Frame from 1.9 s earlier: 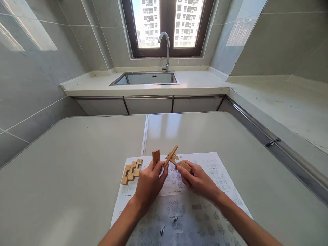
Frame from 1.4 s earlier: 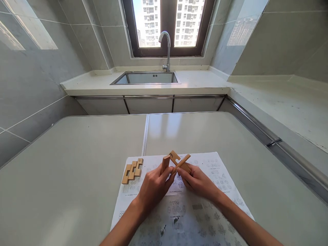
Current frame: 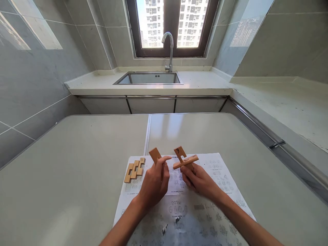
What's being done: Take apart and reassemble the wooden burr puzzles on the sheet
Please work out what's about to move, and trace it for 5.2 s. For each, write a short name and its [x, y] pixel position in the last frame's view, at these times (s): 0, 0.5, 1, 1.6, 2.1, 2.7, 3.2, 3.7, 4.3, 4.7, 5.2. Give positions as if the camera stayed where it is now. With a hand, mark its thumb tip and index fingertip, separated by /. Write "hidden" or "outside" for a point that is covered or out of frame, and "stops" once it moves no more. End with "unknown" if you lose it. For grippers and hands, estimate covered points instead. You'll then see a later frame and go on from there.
dark wooden cross puzzle of flat slats: [184, 161] [186, 159] [184, 161] [176, 160] [173, 160] stops
flat notched wooden slat: [155, 155] [159, 156] [165, 156] [183, 166] [183, 167] [183, 167] [182, 166] [181, 165] [181, 163] stops
left hand: [166, 167]/[171, 160] [166, 159]/[157, 146] [160, 154]/[162, 164] [174, 164]/[180, 167] [174, 166]/[177, 165] [176, 168]/[175, 167] [173, 165]/[174, 165] [175, 165]/[173, 164] [176, 164]/[175, 173] [174, 164]/[174, 171] [173, 165]/[173, 173]
right hand: [181, 165]/[186, 176] [182, 162]/[182, 172] [180, 165]/[184, 176] [179, 169]/[178, 177] [177, 171]/[173, 172] [180, 175]/[177, 181] [179, 171]/[177, 177] [179, 171]/[176, 173] [180, 169]/[178, 170] [180, 169]/[178, 172] [181, 169]/[177, 175]

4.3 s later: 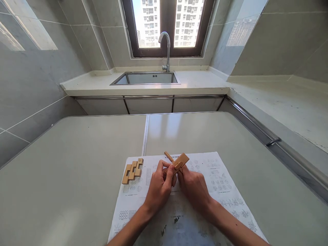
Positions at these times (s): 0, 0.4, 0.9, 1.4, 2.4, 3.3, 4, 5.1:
dark wooden cross puzzle of flat slats: [172, 160] [170, 160] [171, 161] [173, 163] [173, 163] [174, 159] [205, 147] [210, 149]
left hand: [174, 165]/[173, 173] [172, 164]/[172, 172] [171, 165]/[171, 173] [171, 169]/[171, 175] [169, 163]/[170, 170] [164, 161]/[164, 162] [173, 167]/[171, 167] [177, 169]/[175, 169]
right hand: [178, 169]/[176, 170] [178, 169]/[177, 172] [179, 170]/[176, 175] [178, 171]/[177, 179] [179, 170]/[177, 174] [179, 167]/[181, 179] [204, 150]/[201, 153] [203, 151]/[202, 160]

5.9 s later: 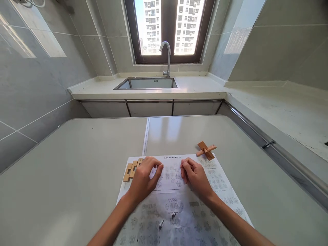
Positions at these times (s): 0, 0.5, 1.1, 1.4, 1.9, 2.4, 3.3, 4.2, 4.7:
light wooden burr puzzle: [132, 169] [137, 169] [168, 176] [175, 174] [167, 172] [164, 168] stops
left hand: [162, 166]/[163, 171] [147, 177]/[145, 158] [179, 190]/[173, 167] [186, 185]/[179, 167] [164, 188]/[164, 164] [163, 176]/[160, 157] [169, 183]/[166, 162] [170, 188]/[168, 165] [170, 187]/[167, 165]
right hand: [182, 159]/[182, 171] [180, 162]/[181, 175] [182, 159]/[183, 171] [183, 158]/[184, 169] [176, 170]/[179, 175] [170, 182]/[177, 181] [175, 172]/[170, 167] stops

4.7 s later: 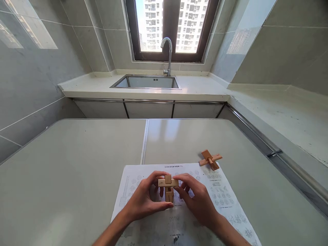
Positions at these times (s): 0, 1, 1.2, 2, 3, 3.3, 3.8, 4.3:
light wooden burr puzzle: [168, 184] [158, 172] [159, 172] [160, 174] [162, 176] [159, 174] [161, 177] [167, 185]
light notched wooden block: hidden [175, 175] [176, 174] [184, 181] [179, 187] [179, 180] [180, 183] [181, 176]
left hand: [174, 206]/[170, 179] [165, 184]/[157, 166] [166, 185]/[158, 166] [168, 188]/[161, 168] [168, 186]/[162, 168] [165, 182]/[159, 165] [167, 186]/[160, 167] [174, 202]/[168, 175]
right hand: [176, 186]/[173, 180] [176, 182]/[176, 182] [180, 181]/[178, 181] [186, 171]/[179, 184] [181, 184]/[170, 178] [181, 180]/[170, 181] [184, 178]/[176, 176] [174, 189]/[173, 182]

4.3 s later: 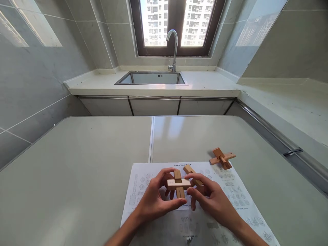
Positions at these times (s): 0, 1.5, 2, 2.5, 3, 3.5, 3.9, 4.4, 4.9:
light wooden burr puzzle: [179, 184] [181, 185] [180, 185] [174, 177] [178, 182] [181, 187] [182, 190] [183, 191] [184, 193]
light notched wooden block: [193, 175] [194, 176] [194, 176] [197, 173] [194, 185] [191, 185] [188, 186] [188, 190] [189, 194]
left hand: [187, 202]/[180, 173] [192, 209]/[180, 183] [192, 210]/[179, 184] [186, 192]/[173, 175] [187, 199]/[176, 176] [185, 202]/[180, 181] [188, 204]/[182, 183] [187, 205]/[184, 184] [189, 210]/[184, 187]
right hand: [187, 188]/[184, 181] [189, 184]/[185, 181] [189, 184]/[185, 181] [200, 174]/[191, 170] [193, 180]/[188, 176] [191, 189]/[187, 174] [191, 192]/[185, 178] [191, 194]/[185, 183] [190, 199]/[188, 185]

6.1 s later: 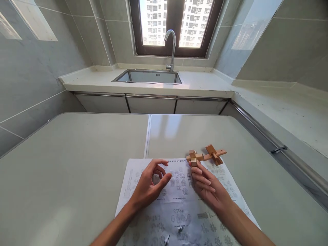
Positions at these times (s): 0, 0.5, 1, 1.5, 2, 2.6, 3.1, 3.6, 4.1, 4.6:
left hand: [170, 173]/[169, 164] [170, 173]/[169, 171] [161, 164]/[161, 171] [160, 163]/[160, 172] [159, 165]/[159, 174] [161, 163]/[160, 172] [152, 155]/[140, 160] [146, 150]/[134, 155] stops
right hand: [198, 162]/[200, 169] [202, 159]/[199, 164] [185, 181]/[183, 182] [186, 176]/[184, 177] [190, 175]/[185, 177] [183, 173]/[185, 179] [189, 171]/[194, 181] [199, 169]/[206, 181] [201, 168]/[207, 181] [204, 166]/[209, 181]

